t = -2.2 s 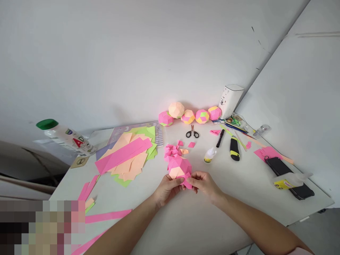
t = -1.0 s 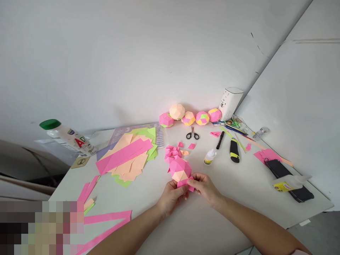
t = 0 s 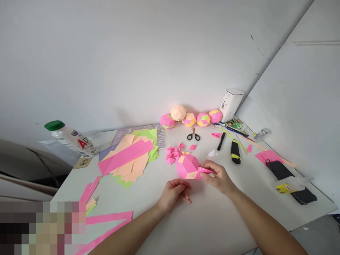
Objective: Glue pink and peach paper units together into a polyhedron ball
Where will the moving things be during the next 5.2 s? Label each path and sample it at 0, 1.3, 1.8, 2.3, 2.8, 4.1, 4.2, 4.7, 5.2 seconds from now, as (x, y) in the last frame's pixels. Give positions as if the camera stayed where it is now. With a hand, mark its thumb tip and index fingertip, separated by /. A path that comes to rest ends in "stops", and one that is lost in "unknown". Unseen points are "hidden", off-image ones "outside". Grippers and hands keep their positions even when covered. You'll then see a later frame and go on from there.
pink and peach unfinished paper ball: (189, 167) (187, 191) (187, 191) (187, 191) (190, 190) stops
left hand: (188, 186)/(188, 187) (182, 183)/(186, 175) (182, 182)/(186, 172) (181, 181)/(184, 171) (179, 180)/(186, 171) unknown
right hand: (201, 173)/(201, 173) (193, 183)/(199, 182) (193, 182)/(198, 181) (192, 182)/(196, 181) (191, 183)/(193, 181) (194, 183)/(196, 182) (193, 183)/(195, 182) (193, 183)/(195, 182) (195, 178)/(196, 178)

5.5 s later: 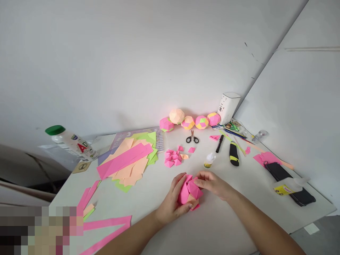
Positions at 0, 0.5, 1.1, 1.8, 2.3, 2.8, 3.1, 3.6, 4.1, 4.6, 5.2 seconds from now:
pink and peach unfinished paper ball: (190, 192) (190, 193) (189, 194) (190, 197) (190, 196) (193, 200) stops
small glue bottle with white nozzle: (210, 159) (210, 159) (210, 159) (210, 159) (210, 159) (210, 159) (210, 159) (210, 159) (205, 162) (198, 177) (197, 179)
left hand: (191, 205)/(188, 176) (192, 207)/(187, 178) (193, 208)/(188, 178) (189, 205)/(186, 176) (184, 189)/(183, 190) (185, 189)/(186, 191) (184, 189)/(186, 188) (182, 183)/(183, 188) (183, 184)/(184, 188) stops
right hand: (194, 181)/(196, 184) (190, 186)/(197, 189) (189, 186)/(196, 190) (190, 181)/(193, 186) (192, 177)/(193, 182) (191, 180)/(191, 182) (190, 181)/(190, 181) (215, 160)/(217, 163) (204, 168)/(202, 160) (207, 179)/(195, 174) (206, 180)/(194, 175)

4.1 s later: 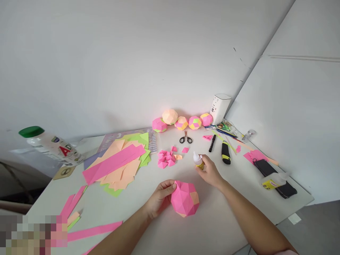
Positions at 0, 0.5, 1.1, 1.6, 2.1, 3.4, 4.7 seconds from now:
small glue bottle with white nozzle: (199, 161) (191, 177) (191, 178) (190, 179) (190, 180) (189, 179) (192, 177)
right hand: (197, 167)/(196, 159) (201, 178)/(188, 174) (200, 179)/(188, 175) (200, 179)/(188, 175) (200, 180)/(188, 178) (194, 172)/(185, 174) (199, 170)/(189, 173)

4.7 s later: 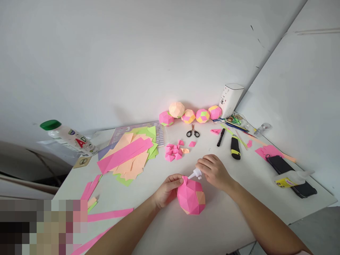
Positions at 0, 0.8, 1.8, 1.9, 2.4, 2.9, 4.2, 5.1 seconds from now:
small glue bottle with white nozzle: (199, 171) (203, 163) (198, 173) (198, 173) (198, 174) (207, 158) stops
left hand: (184, 179)/(185, 183) (185, 181)/(185, 186) (185, 181)/(185, 187) (185, 181)/(185, 188) (185, 180)/(186, 186) (185, 182)/(183, 189) (185, 183)/(186, 190) (185, 184)/(187, 188)
right hand: (206, 165)/(197, 168) (201, 164)/(198, 158) (203, 167)/(193, 169) (203, 167)/(193, 168) (203, 168)/(193, 170) (199, 163)/(202, 157) (190, 179)/(191, 185) (192, 185)/(190, 182)

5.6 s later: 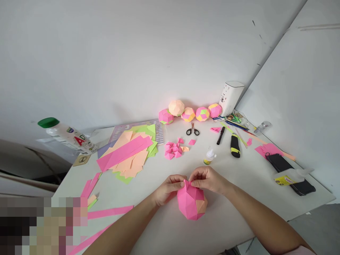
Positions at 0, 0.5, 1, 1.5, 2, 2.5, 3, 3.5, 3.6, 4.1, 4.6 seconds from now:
pink and peach unfinished paper ball: (192, 200) (192, 202) (191, 202) (191, 203) (192, 204) (193, 205) (189, 199) (189, 199) (189, 200) (190, 204) (189, 190)
left hand: (185, 183)/(187, 187) (185, 184)/(186, 188) (185, 185)/(187, 188) (185, 186)/(189, 188) (187, 189)/(189, 192) (188, 189)/(189, 193) (184, 182)/(180, 187) (185, 179)/(182, 188) (185, 179)/(183, 189) (188, 185)/(182, 193) (178, 169)/(185, 177)
right hand: (191, 184)/(190, 182) (191, 185)/(190, 183) (189, 184)/(189, 187) (191, 183)/(192, 188) (189, 185)/(190, 187) (188, 185)/(190, 185) (188, 177)/(187, 176) (189, 182)/(187, 177) (189, 183)/(188, 177) (189, 186)/(187, 179) (192, 174)/(193, 171)

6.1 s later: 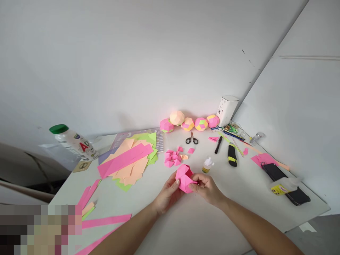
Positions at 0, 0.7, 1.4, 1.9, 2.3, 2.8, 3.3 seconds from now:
pink and peach unfinished paper ball: (185, 179) (187, 179) (180, 179) (176, 201) (176, 197) (176, 196) (176, 184)
pile of folded pink paper units: (173, 158) (173, 158) (173, 158) (173, 158) (171, 158) (164, 156) (183, 164)
left hand: (180, 178)/(187, 168) (181, 178)/(188, 169) (171, 169)/(187, 173) (173, 174)/(191, 198) (174, 174)/(192, 194) (173, 172)/(191, 191) (169, 168)/(185, 176)
right hand: (190, 184)/(195, 187) (191, 183)/(201, 191) (203, 175)/(191, 179) (187, 172)/(190, 159) (170, 149)/(175, 143) (162, 158)/(164, 152) (184, 164)/(184, 165)

